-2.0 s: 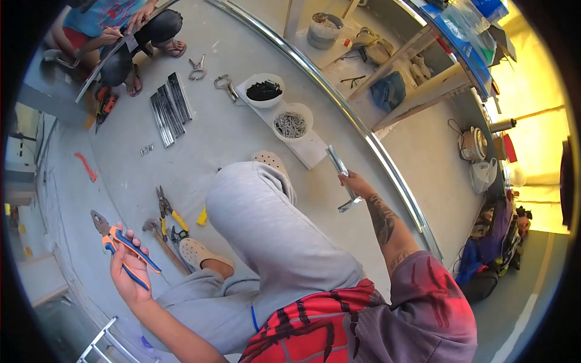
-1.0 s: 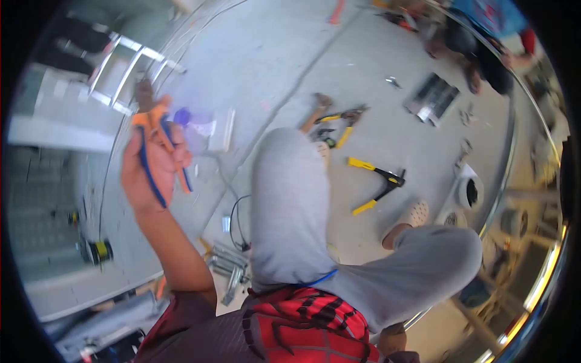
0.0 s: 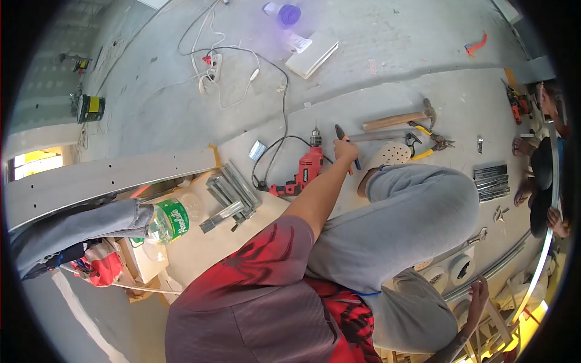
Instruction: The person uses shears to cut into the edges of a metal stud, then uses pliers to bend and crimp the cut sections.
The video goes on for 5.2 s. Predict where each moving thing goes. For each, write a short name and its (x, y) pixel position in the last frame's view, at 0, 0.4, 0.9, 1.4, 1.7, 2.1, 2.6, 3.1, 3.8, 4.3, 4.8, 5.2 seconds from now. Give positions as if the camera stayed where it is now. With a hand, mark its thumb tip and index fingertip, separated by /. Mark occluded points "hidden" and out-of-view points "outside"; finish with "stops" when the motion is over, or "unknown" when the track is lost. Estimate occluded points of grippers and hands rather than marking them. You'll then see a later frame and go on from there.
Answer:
orange and blue pliers: (346, 145) (342, 148) hidden hidden hidden hidden hidden hidden (353, 136) hidden hidden hidden
straight silver metal stud: (490, 172) (490, 172) (490, 172) (490, 172) (490, 172) (491, 171) (483, 231) (479, 286) (484, 269) (495, 278) (513, 269) (530, 257)
yellow-handled metal shears: (433, 142) (433, 142) (433, 142) (433, 142) (433, 142) (433, 142) (433, 142) (433, 142) (433, 142) (431, 136) (540, 143) (548, 237)
left hand: (353, 141)/(337, 141) (349, 148)/(339, 143) (352, 152)/(352, 151) (486, 129)/(489, 124) (468, 179)/(467, 171) (476, 180)/(478, 167) (475, 215)/(474, 211) (506, 173)/(507, 153) (424, 159)/(429, 128) (428, 136)/(428, 119) (522, 151)/(528, 140) (515, 264)/(541, 240)
right hand: (475, 281)/(477, 273) (476, 280)/(479, 272) (457, 299)/(469, 282) (493, 294)/(510, 281) (465, 302)/(485, 281) (476, 309)/(498, 287) (487, 287)/(508, 278) (483, 283)/(494, 273) (480, 268)/(493, 263) (501, 274)/(514, 263) (508, 275)/(513, 264) (514, 270)/(522, 260)

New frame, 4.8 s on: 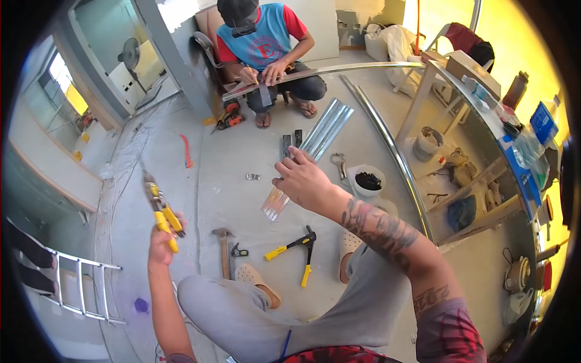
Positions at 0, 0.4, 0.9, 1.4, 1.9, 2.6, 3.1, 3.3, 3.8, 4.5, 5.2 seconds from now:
straight silver metal stud: (307, 156) (277, 147) (293, 160) (292, 178) (283, 184) (278, 183) (275, 183) (271, 180) (268, 180) (267, 183) (267, 186)
yellow-handled metal shears: (161, 209) (168, 231) (242, 232) (274, 229) (268, 233) (268, 231) (269, 231) (265, 230) (260, 228) (256, 229) (255, 229)
left hand: (167, 229)/(171, 207) (202, 251)/(190, 216) (251, 253)/(241, 226) (278, 255)/(270, 228) (275, 257)/(265, 226) (273, 261)/(262, 223) (267, 260)/(261, 228) (262, 253)/(255, 228) (254, 249)/(250, 234) (251, 244)/(246, 235) (254, 242)/(246, 232)
right hand: (289, 185)/(279, 180) (268, 191)/(258, 183) (277, 171)/(268, 144) (276, 189)/(283, 175) (267, 198)/(273, 176) (264, 197)/(267, 172) (263, 197)/(265, 172) (259, 199)/(260, 171) (252, 201)/(257, 171) (251, 202)/(257, 173) (251, 199)/(257, 178)

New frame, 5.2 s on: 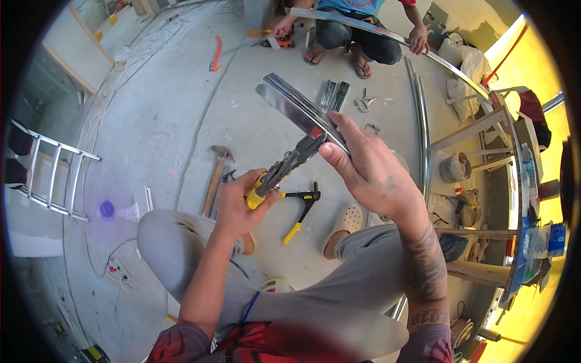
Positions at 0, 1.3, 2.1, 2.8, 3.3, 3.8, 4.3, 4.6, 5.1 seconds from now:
straight silver metal stud: (340, 134) (324, 119) (307, 115) (292, 108) (291, 111) (283, 104) (282, 104) (284, 103) (281, 99)
yellow-handled metal shears: (281, 172) (239, 157) (293, 179) (298, 181) (298, 181) (295, 180) stops
left hand: (278, 190)/(271, 173) (266, 221)/(287, 187) (293, 209)/(291, 168) (298, 216)/(300, 180) (294, 217)/(299, 182) (285, 213)/(293, 181) (282, 212)/(291, 173) (280, 211)/(290, 175) (281, 201)/(284, 180)
right hand: (325, 143)/(332, 118) (309, 165)/(281, 154) (344, 143)/(354, 118) (333, 145)/(353, 121) (333, 146)/(352, 122) (331, 147)/(348, 119) (331, 149)/(347, 123) (334, 147)/(348, 119) (330, 144)/(349, 126)

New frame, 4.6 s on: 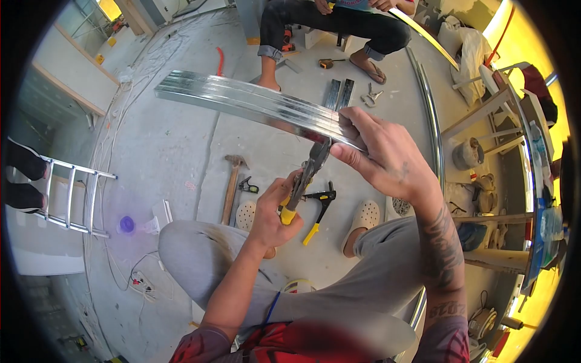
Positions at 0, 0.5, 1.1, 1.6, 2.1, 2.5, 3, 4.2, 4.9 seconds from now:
straight silver metal stud: (283, 111) (280, 106) (277, 105) (270, 73) (251, 147) (304, 142) (360, 123) (340, 148) (340, 153)
yellow-handled metal shears: (304, 181) (302, 179) (299, 177) (284, 168) (124, 172) (159, 152) (302, 185) (299, 190) (295, 188)
left hand: (292, 213)/(299, 178) (293, 203)/(295, 183) (299, 196)/(291, 185) (279, 184)/(266, 170) (157, 156)/(161, 123) (210, 139)/(206, 118) (311, 204)/(311, 186) (302, 200)/(304, 174) (297, 196)/(299, 172)
right hand: (335, 148)/(347, 118) (330, 145)/(349, 124) (328, 144)/(347, 131) (339, 132)/(353, 96) (328, 185)/(329, 146) (317, 165)/(326, 133) (376, 144)/(379, 108) (355, 175)/(368, 155) (345, 180)/(363, 149)

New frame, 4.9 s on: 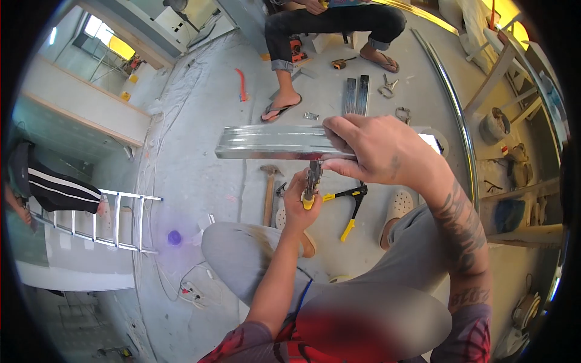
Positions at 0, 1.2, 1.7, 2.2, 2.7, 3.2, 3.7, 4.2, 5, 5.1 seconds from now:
straight silver metal stud: (322, 143) (316, 143) (318, 138) (338, 120) (346, 123) (325, 148) (329, 141) (334, 130) (289, 107) (285, 124)
yellow-handled metal shears: (311, 183) (316, 181) (313, 181) (309, 178) (319, 181) (313, 189) (315, 185) (263, 167) (291, 183) (303, 197)
left hand: (314, 191)/(313, 169) (320, 190)/(314, 171) (315, 198)/(306, 179) (317, 199)/(309, 178) (321, 203)/(316, 182) (318, 203)/(316, 184) (324, 201)/(317, 189) (255, 175)/(278, 162) (306, 198)/(297, 176) (314, 212)/(310, 192)
right hand: (329, 165)/(345, 136) (318, 161)/(328, 128) (321, 153)/(330, 131) (350, 139)/(354, 105) (362, 142)/(359, 115) (338, 170)/(343, 138) (338, 166)/(346, 134) (345, 133)/(316, 129) (326, 138)/(326, 102) (331, 150)/(331, 111)

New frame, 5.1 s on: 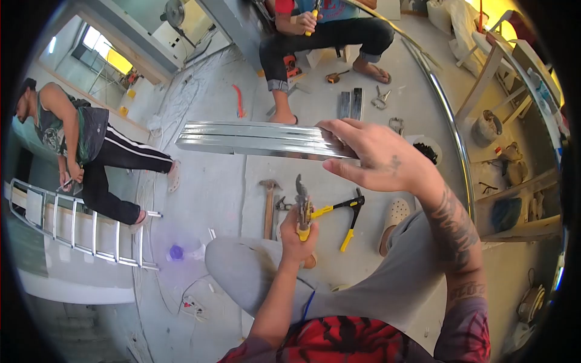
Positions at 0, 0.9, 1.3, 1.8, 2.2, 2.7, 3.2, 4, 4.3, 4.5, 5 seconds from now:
straight silver metal stud: (286, 141) (293, 176) (290, 177) (293, 180) (293, 179) (289, 175) (291, 169) (294, 138) stops
yellow-handled metal shears: (303, 209) (313, 207) (313, 207) (314, 208) (313, 210) (312, 208) (313, 205) (315, 190) stops
left hand: (314, 222)/(310, 204) (316, 213)/(314, 185) (315, 212)/(312, 187) (316, 215)/(315, 187) (315, 216)/(314, 189) (316, 214)/(313, 188) (318, 211)/(315, 191) (314, 214)/(309, 187) (312, 212)/(307, 184) (312, 212)/(307, 183) (313, 205)/(307, 189)
right hand: (329, 163)/(327, 127) (330, 194)/(336, 170) (330, 194)/(333, 176) (332, 196)/(335, 176) (328, 195)/(337, 172) (327, 195)/(337, 159) (322, 187)/(341, 160) (325, 160)/(335, 135) (323, 158)/(331, 136) (322, 160)/(331, 138) (320, 163)/(331, 141)

